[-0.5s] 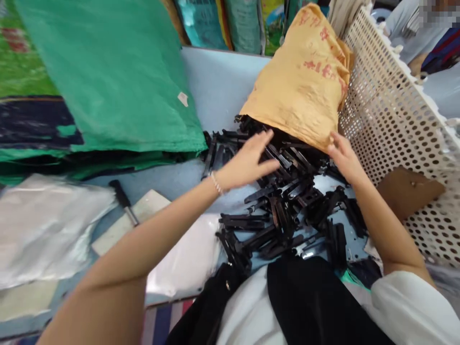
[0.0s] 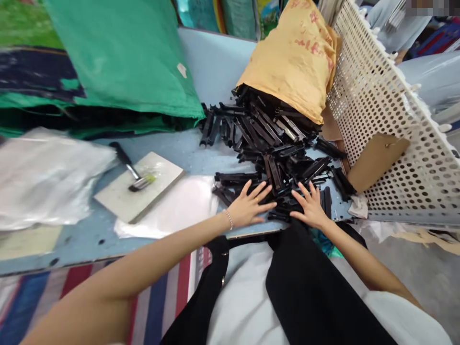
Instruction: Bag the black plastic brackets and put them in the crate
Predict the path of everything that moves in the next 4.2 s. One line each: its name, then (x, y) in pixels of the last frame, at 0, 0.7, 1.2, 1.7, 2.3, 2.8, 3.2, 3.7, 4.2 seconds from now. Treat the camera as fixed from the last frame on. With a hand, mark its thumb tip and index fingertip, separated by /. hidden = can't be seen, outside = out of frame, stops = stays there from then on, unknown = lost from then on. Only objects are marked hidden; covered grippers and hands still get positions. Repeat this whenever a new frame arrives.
pile of black plastic brackets: (275, 153) (271, 142) (268, 145) (260, 146) stops
black plastic bracket: (326, 203) (326, 203) (331, 203) (268, 223) (249, 224) (240, 219) (237, 223) (229, 227) (243, 214)
left hand: (264, 222)/(276, 204) (270, 170)/(271, 161) (298, 184)/(313, 180) (275, 215)/(274, 203) (250, 214)/(255, 215) (246, 212)/(247, 209) (243, 219)/(245, 210) (234, 216)/(240, 213) (243, 209)/(235, 196)
right hand: (290, 214)/(291, 193) (323, 154)/(325, 148) (330, 212)/(331, 199) (280, 234)/(282, 213) (261, 213)/(263, 209) (255, 236)/(259, 242) (249, 234)/(261, 248) (246, 243)/(251, 245) (263, 214)/(265, 220)

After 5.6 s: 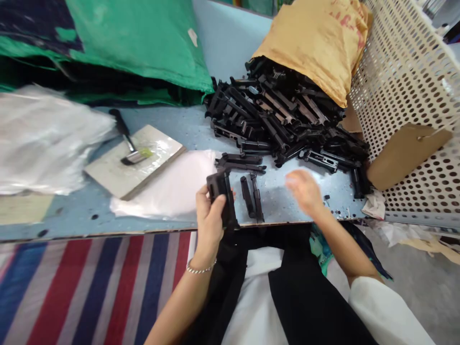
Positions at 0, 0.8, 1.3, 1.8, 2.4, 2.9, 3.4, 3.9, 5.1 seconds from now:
black plastic bracket: (222, 198) (282, 195) (298, 182) stops
black plastic bracket: hidden hidden (236, 194) (240, 195) (246, 196) (253, 196) (263, 197) (251, 198) (260, 196)
left hand: (231, 195)/(220, 184) (288, 205)/(276, 179) (239, 193)/(232, 180) unknown
right hand: (287, 183)/(287, 184) (295, 184)/(293, 194) (256, 216)/(260, 226) (269, 216)/(269, 208) (262, 216)/(266, 217) (268, 219)/(271, 219) (271, 223)/(278, 219) (264, 210)/(273, 225) (329, 157)/(328, 155)

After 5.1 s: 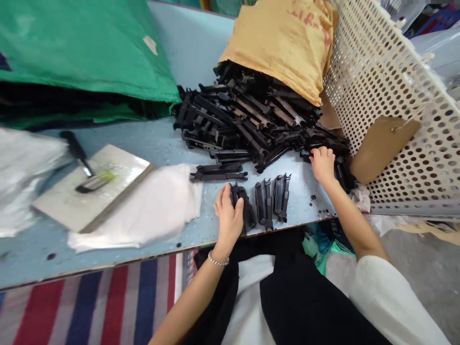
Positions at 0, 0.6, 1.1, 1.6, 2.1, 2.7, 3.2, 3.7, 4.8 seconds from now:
black plastic bracket: (320, 155) (264, 198) (249, 213) (259, 215) (260, 219) (255, 221) (250, 229) (247, 225) (234, 221)
left hand: (239, 200)/(229, 185) (278, 209)/(271, 188) (262, 228)/(246, 197) (256, 226)/(247, 196) (255, 229)/(249, 200) (252, 232)/(247, 203) (248, 235)/(242, 208) (247, 239)/(243, 209) (239, 237)/(231, 206)
right hand: (311, 156)/(310, 154) (277, 190)/(277, 190) (259, 205)/(263, 198) (266, 206)/(273, 215) (268, 219)/(277, 220) (264, 222)/(272, 220) (264, 218)/(269, 240) (251, 227)/(263, 223) (242, 211)/(251, 223)

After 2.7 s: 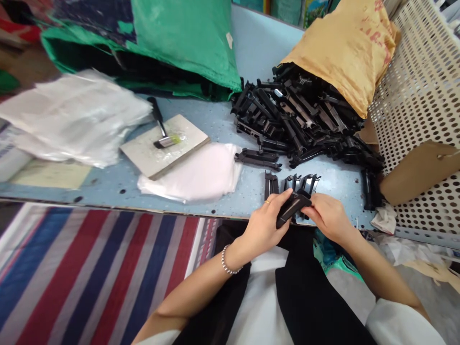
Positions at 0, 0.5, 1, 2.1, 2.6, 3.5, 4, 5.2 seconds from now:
black plastic bracket: (292, 207) (289, 212) (284, 209) (272, 203) (259, 200) hidden hidden hidden
black plastic bracket: hidden hidden hidden hidden hidden (259, 162) (279, 185) (264, 180)
left hand: (284, 217)/(290, 189) (280, 219)/(288, 192) (278, 223)/(283, 194) (274, 218)/(270, 190) (268, 200)/(258, 183) (271, 172)/(261, 152) (283, 197)/(271, 176) (235, 181)/(232, 173)
right hand: (304, 209)/(307, 211) (309, 204)/(305, 226) (291, 211)/(297, 212) (283, 195)/(284, 209) (264, 218)/(272, 221) (288, 177)/(286, 173) (288, 183)/(284, 176) (261, 203)/(263, 195)

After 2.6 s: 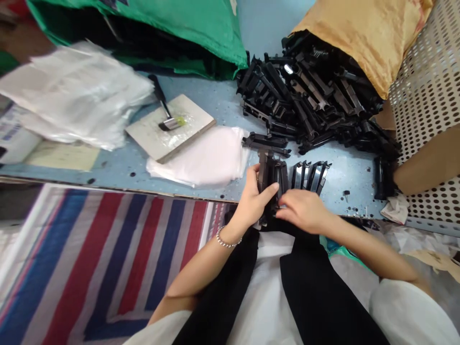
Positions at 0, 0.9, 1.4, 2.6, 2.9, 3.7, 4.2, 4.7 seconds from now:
black plastic bracket: hidden (269, 144) (289, 170) (273, 164) (262, 155) (232, 182) (133, 229) hidden
black plastic bracket: hidden hidden hidden hidden hidden (266, 178) (266, 178) (276, 179)
small clear plastic bag: hidden hidden hidden (205, 155) (204, 157) (194, 153) (148, 215) hidden
left hand: (278, 185)/(267, 167) (282, 155)/(270, 133) (293, 182)/(280, 159) (243, 164)/(239, 157) (216, 158)/(217, 164) (199, 172)/(209, 152) (139, 242)/(151, 232) (206, 212)/(200, 224)
right hand: (273, 202)/(281, 206) (300, 160)/(297, 157) (299, 167)/(294, 160) (270, 188)/(271, 180) (264, 170)/(258, 169) (248, 181)/(232, 199) (240, 215)/(224, 212) (278, 200)/(275, 180)

